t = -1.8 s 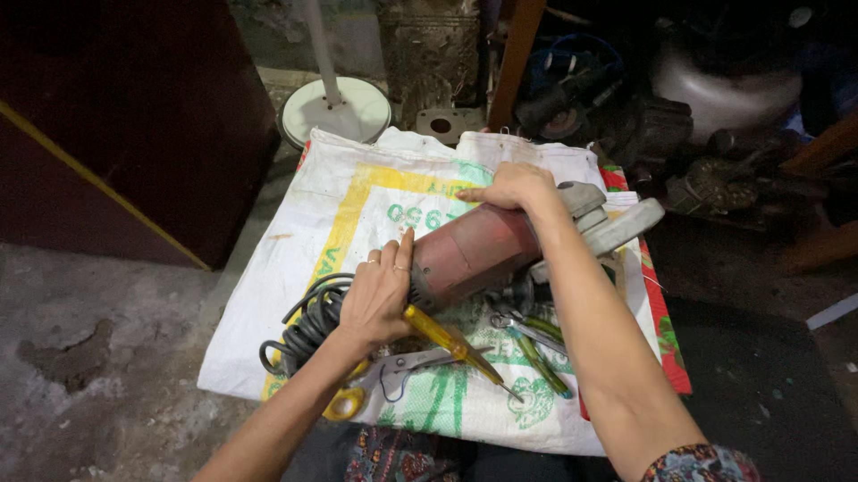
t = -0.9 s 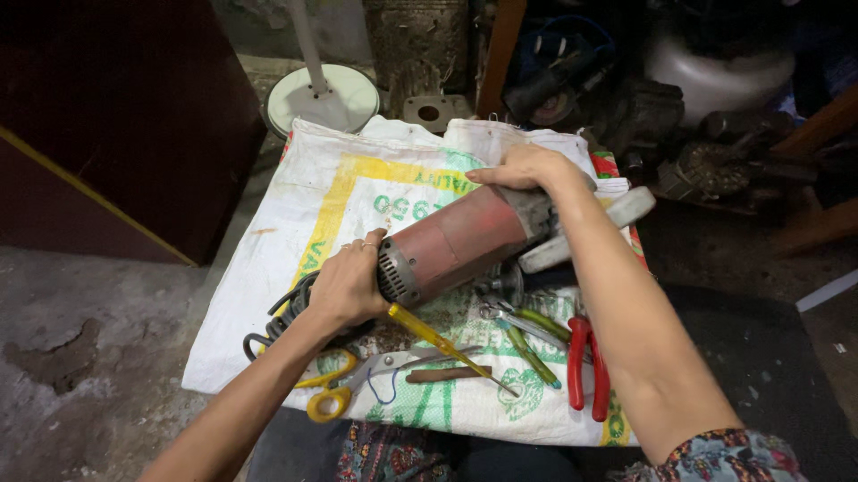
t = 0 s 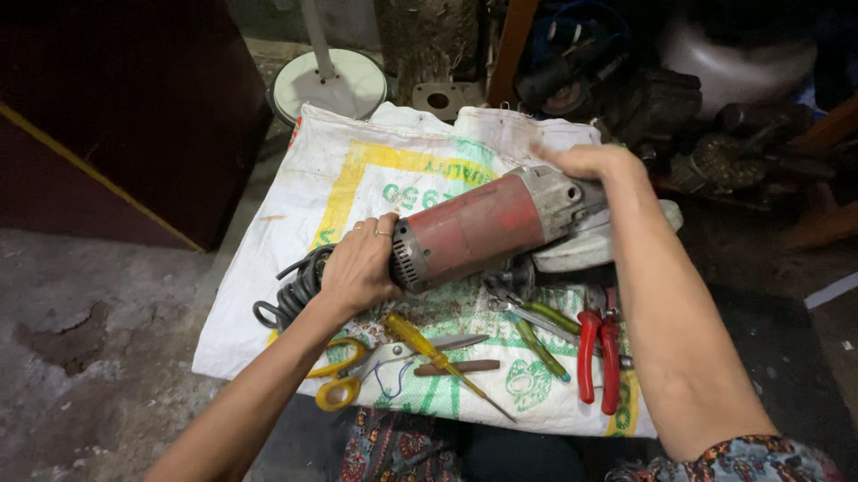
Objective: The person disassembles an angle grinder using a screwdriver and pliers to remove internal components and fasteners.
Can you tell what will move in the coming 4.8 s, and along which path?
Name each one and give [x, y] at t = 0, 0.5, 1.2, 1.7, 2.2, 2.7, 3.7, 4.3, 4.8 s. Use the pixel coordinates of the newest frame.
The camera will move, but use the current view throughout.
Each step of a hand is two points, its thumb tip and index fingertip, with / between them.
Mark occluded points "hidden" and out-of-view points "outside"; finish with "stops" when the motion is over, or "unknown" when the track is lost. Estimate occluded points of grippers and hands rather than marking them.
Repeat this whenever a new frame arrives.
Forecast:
red and grey angle grinder with coiled cord: [459, 234] [458, 230] [461, 214] [455, 212] [448, 212] [443, 227] stops
yellow-handled screwdriver: [441, 361] [441, 361] [441, 361] [441, 361] [418, 367] [451, 347] [486, 368] [473, 382] [451, 387]
left hand: [401, 288]/[394, 216] [395, 285]/[392, 211] [387, 256]/[393, 202] [422, 287]/[403, 184] [458, 231]/[445, 165] [426, 206]/[414, 187] [422, 210]/[415, 203] [426, 214]/[418, 201] [426, 217]/[412, 199]
right hand: [529, 148]/[567, 160] [540, 150]/[566, 179] [566, 144]/[567, 144] [560, 141]/[574, 130] [387, 361]/[410, 328] [487, 278]/[506, 271] [503, 338]/[531, 341] [488, 338]/[491, 319] [459, 368]/[455, 356]

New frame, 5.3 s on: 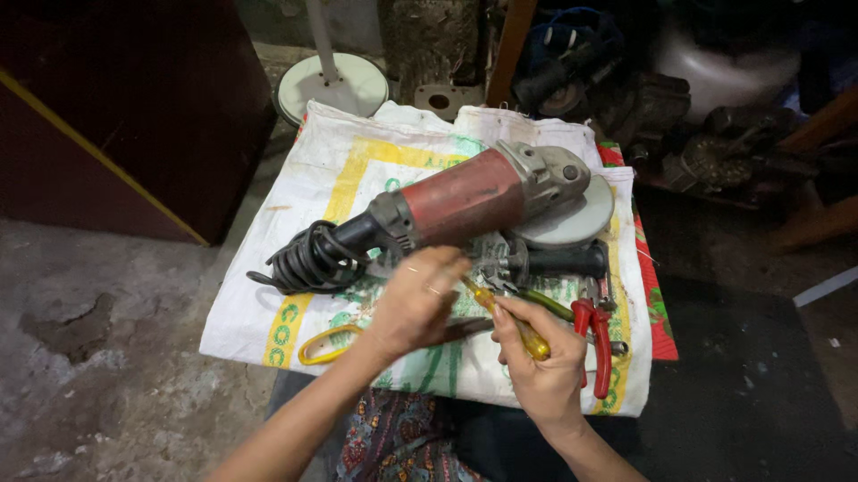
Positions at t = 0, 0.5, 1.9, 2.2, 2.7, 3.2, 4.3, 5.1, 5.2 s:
red and grey angle grinder with coiled cord: [452, 202] [452, 202] [459, 196] [459, 196] [466, 188] [458, 194] [463, 200] [430, 199] [431, 199]
yellow-handled screwdriver: [489, 303] [484, 298] [479, 292] [463, 285] [503, 249] [525, 59] [487, 105] [415, 136] [417, 140]
left hand: [448, 294]/[459, 258] [461, 295]/[473, 269] [466, 211]/[421, 184] [467, 209]/[420, 183] [457, 189]/[424, 182] [436, 178]/[426, 169] [485, 173]/[494, 174] [419, 181]/[417, 180] [414, 188]/[416, 184]
right hand: [498, 316]/[496, 298] [487, 312]/[494, 295] [486, 318]/[491, 314] [474, 321]/[474, 307] [465, 221]/[471, 237] outside outside/[494, 37] [410, 6]/[397, 81] [416, 11]/[402, 89]

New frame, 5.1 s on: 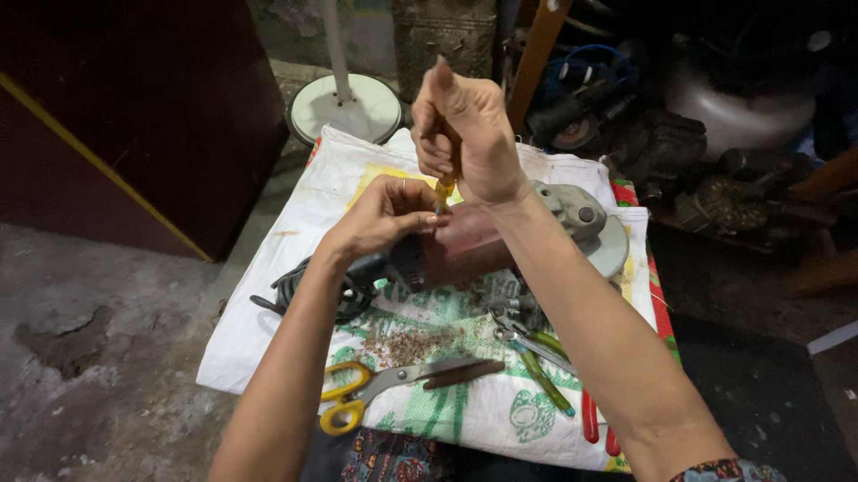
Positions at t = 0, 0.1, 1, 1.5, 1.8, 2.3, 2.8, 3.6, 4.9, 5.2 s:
red and grey angle grinder with coiled cord: [456, 248] [456, 247] [464, 225] [440, 261] [446, 250] [452, 271] [459, 245] [463, 253] stops
yellow-handled screwdriver: [444, 185] [445, 189] [441, 217] [439, 236] [447, 208] [457, 221] [444, 191] [431, 205] [444, 209] [441, 210]
left hand: [439, 221]/[438, 219] [434, 227]/[436, 223] [409, 261]/[415, 252] [399, 208]/[411, 191] [400, 195]/[404, 192] [418, 215]/[405, 222] [427, 246]/[438, 230] [426, 236]/[429, 221] [440, 225]/[437, 216] [448, 230]/[444, 212]
right hand: [450, 72]/[430, 134] [456, 77]/[434, 142] [381, 298]/[402, 307] [448, 230]/[431, 233] [459, 167]/[423, 196] [446, 243]/[438, 245] [430, 129]/[414, 131] [406, 145]/[419, 178] [463, 106]/[445, 155] [438, 111]/[441, 179]

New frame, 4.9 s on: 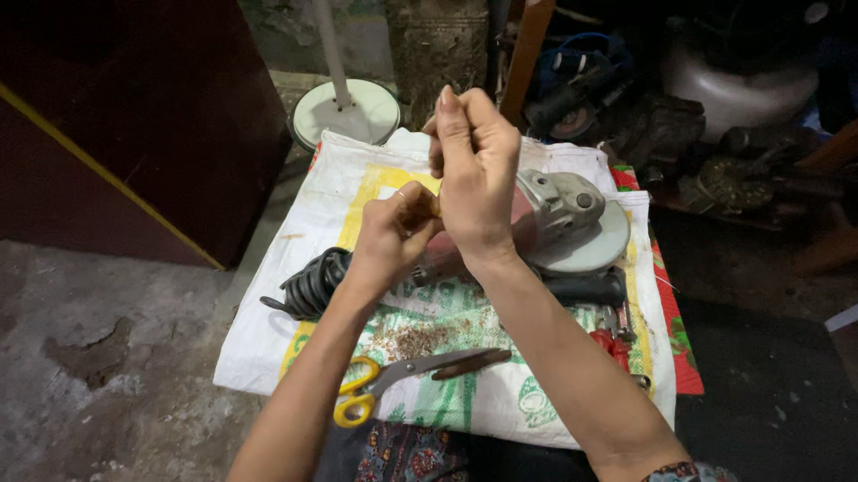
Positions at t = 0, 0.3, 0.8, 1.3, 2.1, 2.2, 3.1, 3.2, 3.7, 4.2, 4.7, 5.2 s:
yellow-handled screwdriver: [437, 206] [434, 208] [433, 202] [434, 205] [436, 210] [437, 197] [437, 197] [440, 206] [437, 206] [446, 206] [451, 190] [433, 210]
left hand: [435, 223]/[431, 214] [443, 227]/[439, 209] [435, 222]/[429, 214] [426, 229]/[433, 213] [420, 231]/[442, 212] [426, 223]/[437, 212] [442, 216]/[437, 207] [447, 217]/[427, 211] [430, 222]/[451, 202] [448, 209]/[423, 208] [453, 203]/[456, 195] [466, 221]/[437, 206]
right hand: [447, 100]/[433, 152] [421, 108]/[431, 176] [443, 85]/[430, 143] [384, 134]/[426, 189] [428, 101]/[427, 180] [431, 95]/[416, 155] [445, 89]/[434, 146] [453, 98]/[441, 149] [441, 98]/[459, 168] [460, 90]/[455, 159] [430, 90]/[452, 158] [392, 127]/[430, 182]

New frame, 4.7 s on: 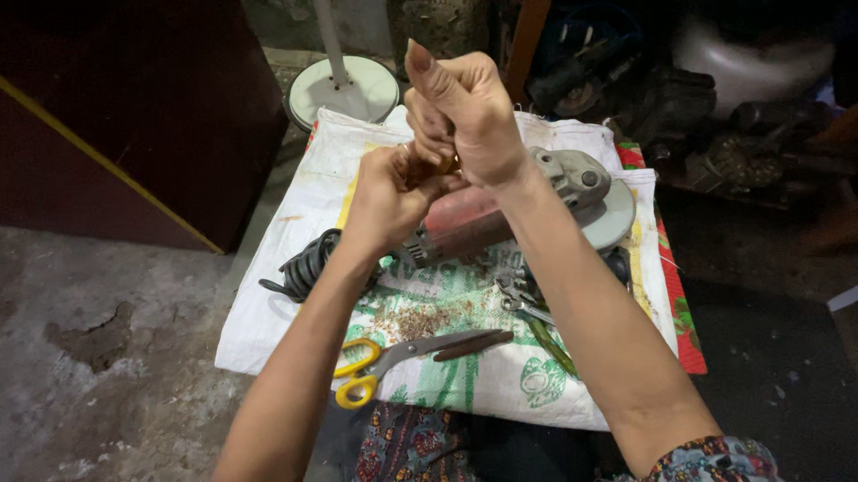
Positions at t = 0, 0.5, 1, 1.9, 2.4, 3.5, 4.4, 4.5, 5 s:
red and grey angle grinder with coiled cord: [465, 220] [465, 220] [465, 220] [465, 220] [465, 220] [465, 220] [465, 220] [461, 220] [454, 206]
yellow-handled screwdriver: [449, 166] [431, 187] [430, 180] [429, 187] [438, 171] [433, 145] [433, 156] [436, 143] [461, 125]
left hand: [452, 180]/[455, 172] [466, 200]/[435, 184] [444, 194]/[425, 180] [452, 191]/[431, 168] [446, 194]/[438, 184] [433, 181]/[415, 182] [445, 196]/[433, 193] [442, 209]/[431, 191] [445, 264]/[422, 188]
right hand: [425, 55]/[450, 131] [386, 96]/[427, 156] [414, 84]/[420, 143] [445, 84]/[424, 141] [468, 66]/[434, 125] [472, 74]/[418, 132] [449, 92]/[413, 122] [437, 105]/[412, 130] [430, 118]/[441, 125]

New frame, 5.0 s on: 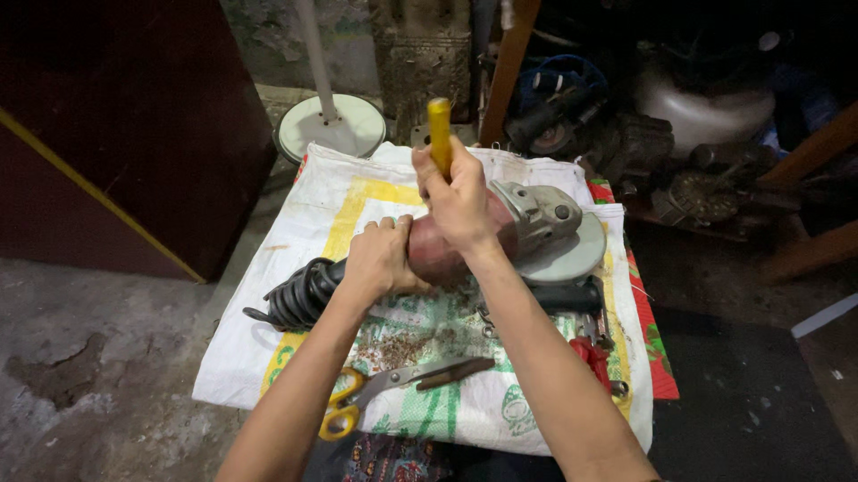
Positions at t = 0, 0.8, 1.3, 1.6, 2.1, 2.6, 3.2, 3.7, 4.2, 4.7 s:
red and grey angle grinder with coiled cord: [434, 248] [473, 240] [428, 247] [434, 253] [440, 245] [443, 245] [443, 237] [450, 238] [449, 237] [443, 231]
yellow-handled screwdriver: [444, 167] [428, 223] [455, 212] [456, 221] [472, 200] [477, 196] [505, 206] [510, 210] [515, 209] [423, 324]
left hand: [430, 296]/[407, 223] [410, 288]/[398, 241] [415, 292]/[404, 219] [434, 292]/[415, 223] [430, 293]/[413, 216] [429, 289]/[415, 213] [442, 287]/[399, 229] [415, 285]/[412, 214] [407, 287]/[406, 210] [401, 286]/[400, 204]
right hand: [415, 161]/[426, 166] [409, 217]/[419, 214] [438, 201]/[451, 199] [423, 212]/[446, 208] [455, 193]/[482, 190] [466, 198]/[492, 193] [493, 184]/[504, 181] [503, 185]/[503, 188] [502, 198]/[503, 197] [432, 310]/[428, 306]

